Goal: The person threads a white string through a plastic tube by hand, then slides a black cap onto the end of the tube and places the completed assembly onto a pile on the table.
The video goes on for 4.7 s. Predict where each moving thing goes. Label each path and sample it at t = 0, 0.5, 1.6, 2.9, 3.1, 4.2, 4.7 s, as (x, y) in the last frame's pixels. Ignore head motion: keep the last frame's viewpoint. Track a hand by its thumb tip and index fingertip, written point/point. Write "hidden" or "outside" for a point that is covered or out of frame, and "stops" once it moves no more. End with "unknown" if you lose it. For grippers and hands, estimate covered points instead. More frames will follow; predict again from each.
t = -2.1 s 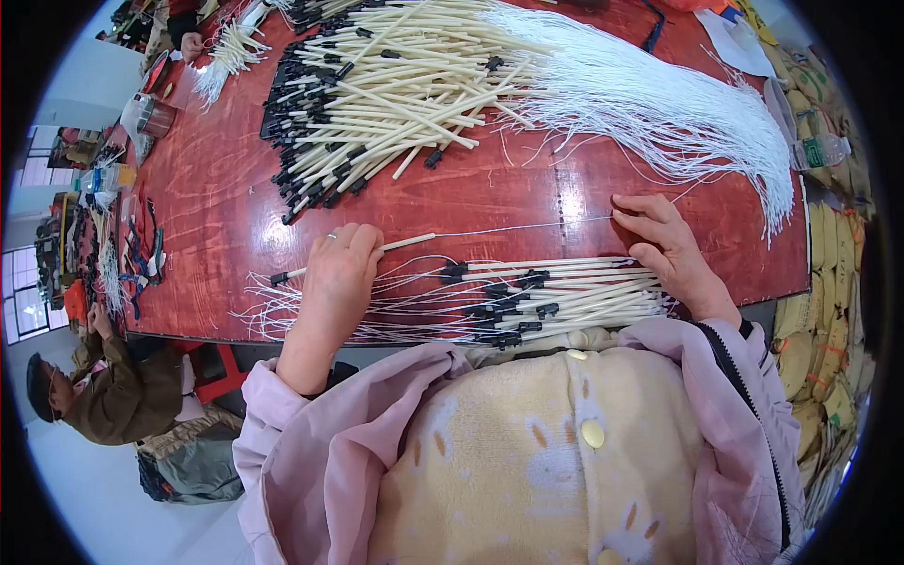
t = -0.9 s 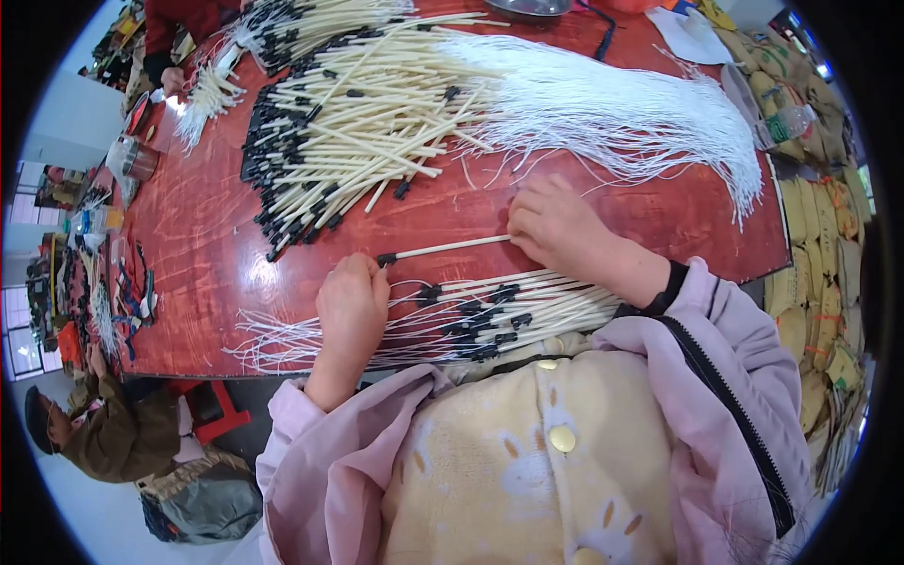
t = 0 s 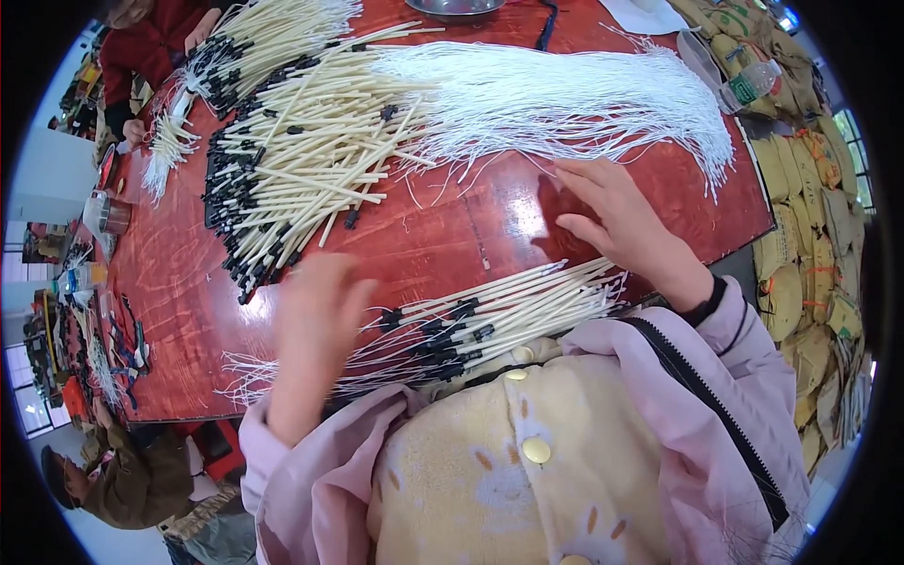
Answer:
thin white string: hidden (557, 204) (528, 208) (453, 257) (447, 259) (434, 263) (432, 263)
left hand: (368, 289)/(355, 265) (525, 220)/(529, 206) (481, 213)/(482, 201) (363, 289)/(356, 280) (343, 291)/(332, 281) (310, 320)/(313, 308) unknown
right hand: (565, 233)/(559, 180) (552, 273)/(552, 217) (564, 269)/(552, 228) (566, 260)/(554, 212) (566, 261)/(554, 212) (562, 256)/(547, 215) (558, 259)/(544, 216)

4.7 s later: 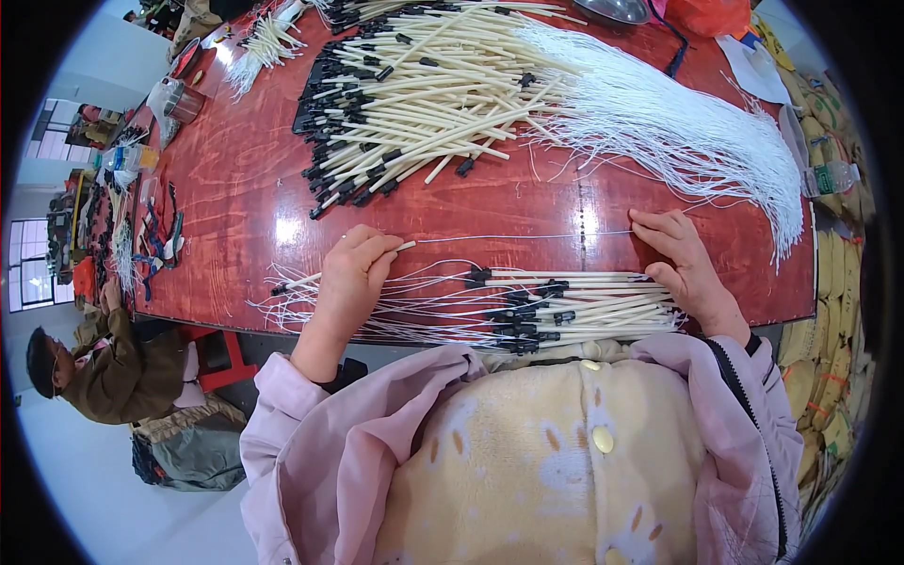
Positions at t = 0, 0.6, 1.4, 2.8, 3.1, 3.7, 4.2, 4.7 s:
cream plastic tube with black cap: (347, 266) (362, 259) (503, 226) hidden hidden hidden hidden hidden
thin white string: (523, 236) (533, 231) (497, 225) hidden hidden hidden hidden hidden
thin white string: hidden hidden hidden hidden (593, 160) (555, 219) (534, 220) (540, 224)
right hand: (644, 271)/(638, 228) (643, 274)/(638, 225) (581, 250)/(577, 217) (618, 223)/(630, 175) (620, 229)/(627, 175) (632, 256)/(640, 198) unknown

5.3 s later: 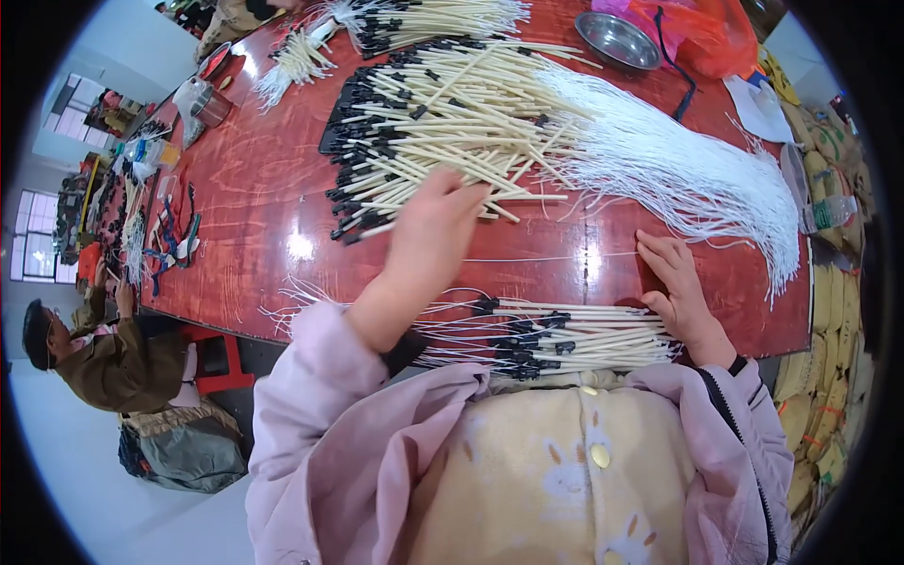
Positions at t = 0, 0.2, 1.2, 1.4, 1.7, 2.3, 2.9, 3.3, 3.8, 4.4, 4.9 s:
cream plastic tube with black cap: (417, 216) (355, 278) (365, 282) (397, 283) (513, 264) (514, 264) (574, 373) hidden hidden hidden hidden
thin white string: (540, 258) (532, 259) (536, 258) (545, 257) (516, 264) (509, 263) (457, 375) hidden hidden hidden hidden
thin white string: hidden hidden hidden hidden hidden hidden (683, 263) (679, 267) (667, 271) (661, 266) (658, 260)
left hand: (477, 208)/(482, 193) (389, 269)/(393, 256) (396, 276)/(401, 262) (430, 278)/(438, 270) (558, 288)/(561, 276) (434, 260)/(429, 259) (254, 325)/(248, 321) (517, 243)/(507, 224) (646, 270)/(649, 262) (635, 270)/(636, 261) (628, 275)/(630, 266)
right hand: (639, 299)/(642, 246) (637, 299)/(639, 243) (630, 306)/(639, 243) (630, 309)/(640, 244) (597, 336)/(601, 251) (586, 275)/(591, 267) (662, 357)/(663, 336) (650, 300)/(665, 254) (654, 342)/(664, 284) (655, 332)/(661, 277) (648, 322)/(661, 268)

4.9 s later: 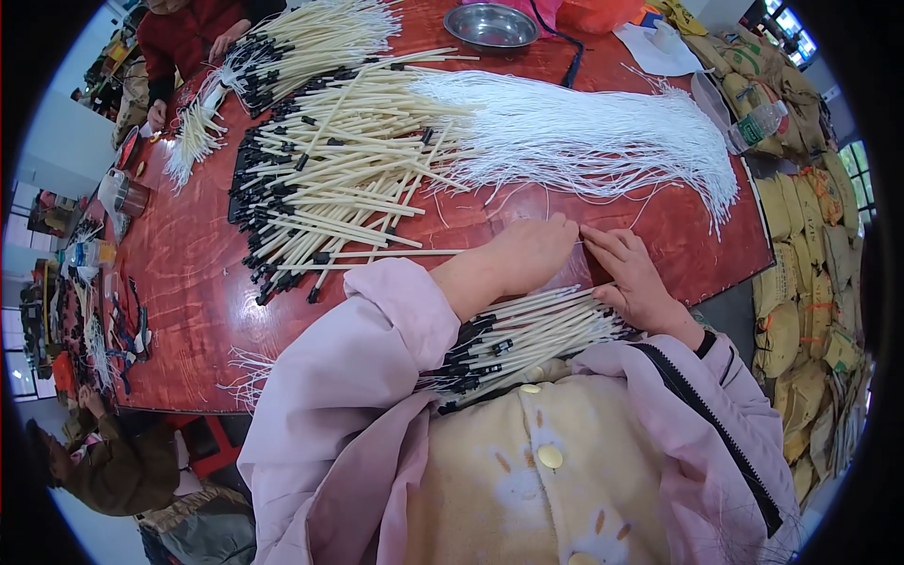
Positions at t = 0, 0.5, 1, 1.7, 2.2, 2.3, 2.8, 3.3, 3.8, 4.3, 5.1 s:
cream plastic tube with black cap: hidden hidden hidden (335, 263) (311, 303) (309, 323) (326, 340) (335, 339) (427, 289) (441, 291) (520, 370)
thin white string: (581, 233) (576, 233) (516, 232) (491, 261) (488, 264) (488, 262) (486, 261) (486, 259) (472, 274) (439, 292) (409, 402)
left hand: (556, 256)/(556, 247) (554, 264)/(555, 252) (426, 240)/(420, 249) (382, 270)/(379, 263) (360, 291)/(366, 276) (356, 306)/(360, 291) (368, 319)/(370, 306) (375, 316)/(378, 304) (486, 275)/(484, 274) (374, 312)/(359, 302) (224, 388)/(222, 392)
right hand: (587, 297)/(588, 239) (582, 296)/(584, 238) (590, 285)/(588, 230) (587, 277)/(585, 227) (585, 273)/(583, 226) (586, 274)/(582, 226) (583, 273)/(581, 225) (583, 273)/(582, 226) (540, 316)/(529, 249) (533, 284)/(519, 257) (605, 330)/(605, 314)

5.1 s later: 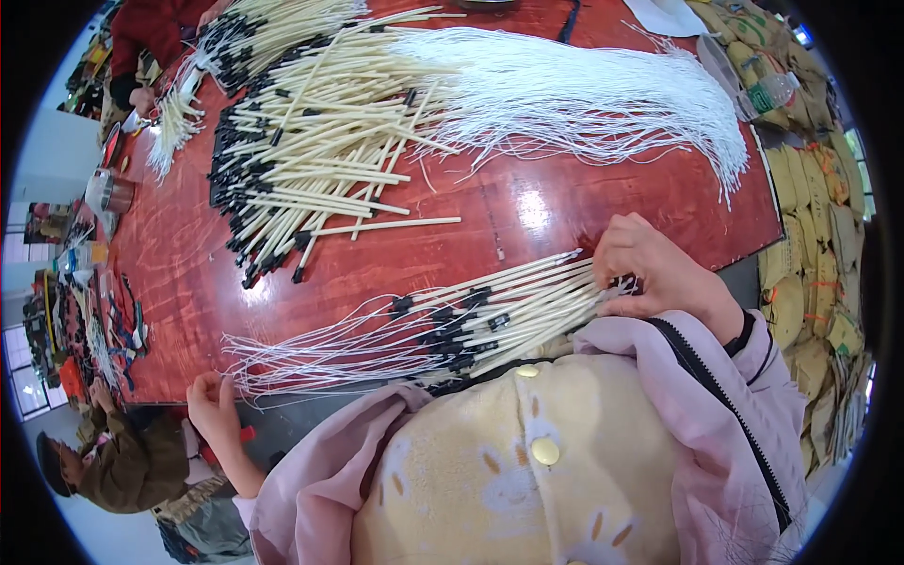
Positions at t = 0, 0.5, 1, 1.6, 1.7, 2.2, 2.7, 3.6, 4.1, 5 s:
cream plastic tube with black cap: (379, 226) (379, 226) (379, 226) (379, 226) (379, 226) (379, 224) (316, 270) (284, 331) (384, 277) (426, 262)
thin white string: hidden (505, 152) (488, 222) (457, 247) (455, 246) (470, 236) (456, 242) (444, 244) (449, 247) (424, 262)
left hand: (221, 374)/(220, 378) (469, 193)/(451, 185) (409, 294)/(412, 290) (359, 287)/(354, 289) (355, 282)/(353, 285) (408, 246)/(399, 231) (352, 255)/(357, 242) (309, 311)/(311, 302) (419, 274)/(420, 265) (368, 291)/(359, 281)
right hand: (611, 304)/(611, 287) (550, 198)/(535, 150) (572, 207)/(556, 158) (568, 257)/(556, 209) (572, 254)/(559, 208) (582, 248)/(566, 210) (580, 245)/(566, 209) (578, 240)/(565, 209) (555, 267)/(540, 213) (493, 248)/(489, 237)

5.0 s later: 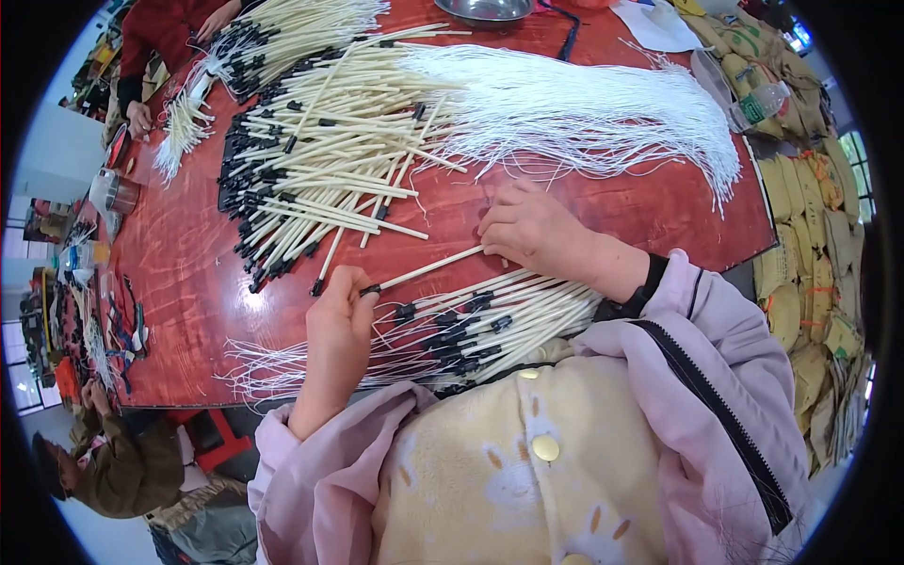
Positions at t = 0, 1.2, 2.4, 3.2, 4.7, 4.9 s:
thin white string: hidden hidden (589, 164) (576, 205) (493, 239) (489, 241)
left hand: (373, 296)/(364, 286) (501, 230)/(493, 169) (561, 185)/(563, 173) (549, 185)/(546, 177) (415, 266)/(405, 271) (392, 278)/(382, 267)
right hand: (494, 255)/(490, 244) (604, 151)/(595, 134) (587, 233)/(582, 194) (599, 239)/(591, 203) (594, 243)/(582, 212) (591, 238)/(578, 209)

